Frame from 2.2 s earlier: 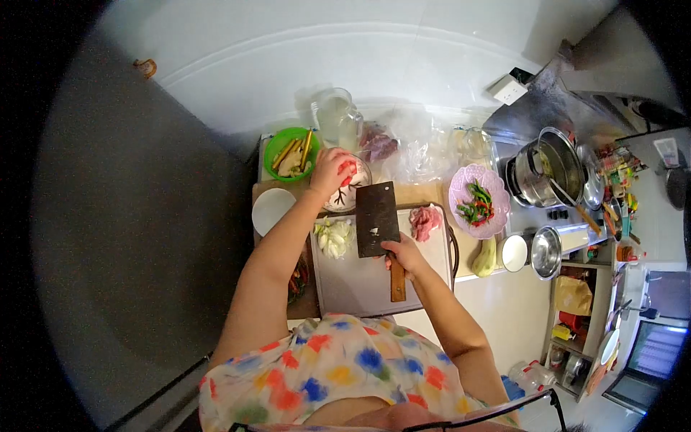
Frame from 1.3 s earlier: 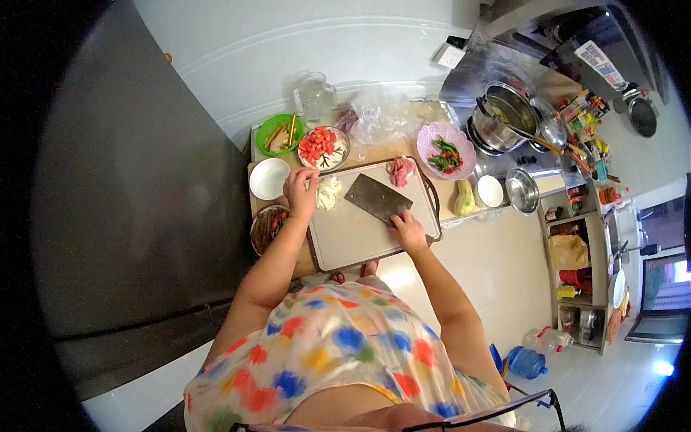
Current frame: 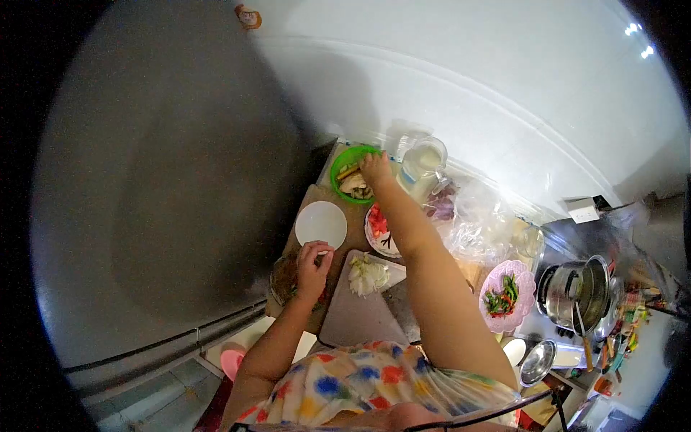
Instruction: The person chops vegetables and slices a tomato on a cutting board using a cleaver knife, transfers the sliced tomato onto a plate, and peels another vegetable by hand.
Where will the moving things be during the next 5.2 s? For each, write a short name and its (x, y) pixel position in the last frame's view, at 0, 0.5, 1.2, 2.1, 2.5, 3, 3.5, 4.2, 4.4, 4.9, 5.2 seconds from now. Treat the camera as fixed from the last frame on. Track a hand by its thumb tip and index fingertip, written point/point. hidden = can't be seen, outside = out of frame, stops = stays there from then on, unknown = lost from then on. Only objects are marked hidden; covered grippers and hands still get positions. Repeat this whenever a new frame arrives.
cleaver with wooden handle: (402, 307) (402, 307) (402, 307) (419, 314) (428, 338) (436, 349) (435, 354) (432, 348) stops
yellow-green vegetable stalk: (357, 167) (363, 169) (353, 299) (368, 308) (385, 322) (402, 342) (401, 341) (404, 342) stops
yellow-green vegetable stalk: (350, 171) (359, 170) (348, 308) (373, 314) (391, 333) stops
left hand: (330, 254)/(329, 250) (334, 252)/(333, 249) (351, 306)/(354, 282) (360, 319)/(360, 306) (381, 322)/(386, 312) (410, 341)/(419, 331) (415, 340)/(420, 333) (411, 347)/(416, 343) stops
right hand: (368, 176)/(362, 161) (373, 178)/(374, 168) (364, 304)/(365, 296) (418, 358)/(428, 344) (427, 377)/(435, 363) (432, 383)/(440, 369) (432, 385)/(438, 374) (432, 372)/(439, 364) (430, 369)/(438, 361) (432, 363)/(439, 356) (435, 361)/(438, 352)

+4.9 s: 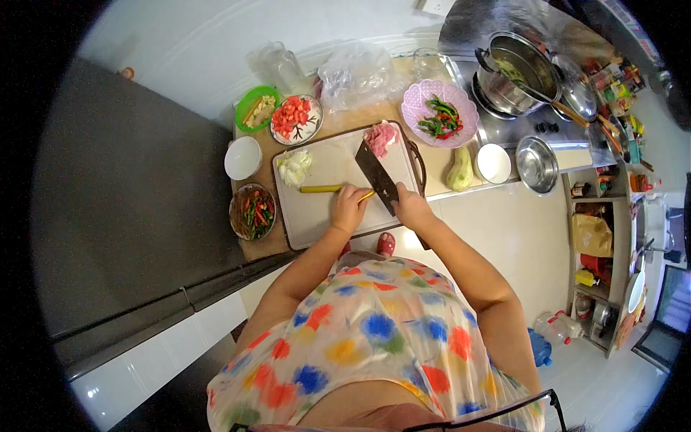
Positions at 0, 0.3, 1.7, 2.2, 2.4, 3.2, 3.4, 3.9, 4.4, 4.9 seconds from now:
cleaver with wooden handle: (381, 184) (376, 178) (364, 207) (349, 216) (251, 284) stops
yellow-green vegetable stalk: (360, 199) (362, 198) (318, 172) (314, 184) (333, 189) (331, 180) (317, 162) (295, 143) (341, 164) (339, 167)
left hand: (366, 201)/(369, 191) (366, 201)/(369, 191) (321, 179)/(318, 166) (320, 188)/(321, 173) (328, 196)/(335, 182) (326, 184)/(335, 170) (294, 156)/(302, 140) (269, 129)/(278, 113) (321, 152)/(321, 137) (316, 152)/(312, 148)
right hand: (397, 202)/(400, 192) (398, 199)/(396, 190) (384, 213)/(385, 198) (381, 199)/(383, 185) (355, 193)/(355, 194) (344, 183)/(336, 184) (352, 186)/(346, 186) (387, 194)/(382, 194) (348, 180)/(344, 173) (341, 184)/(344, 174)

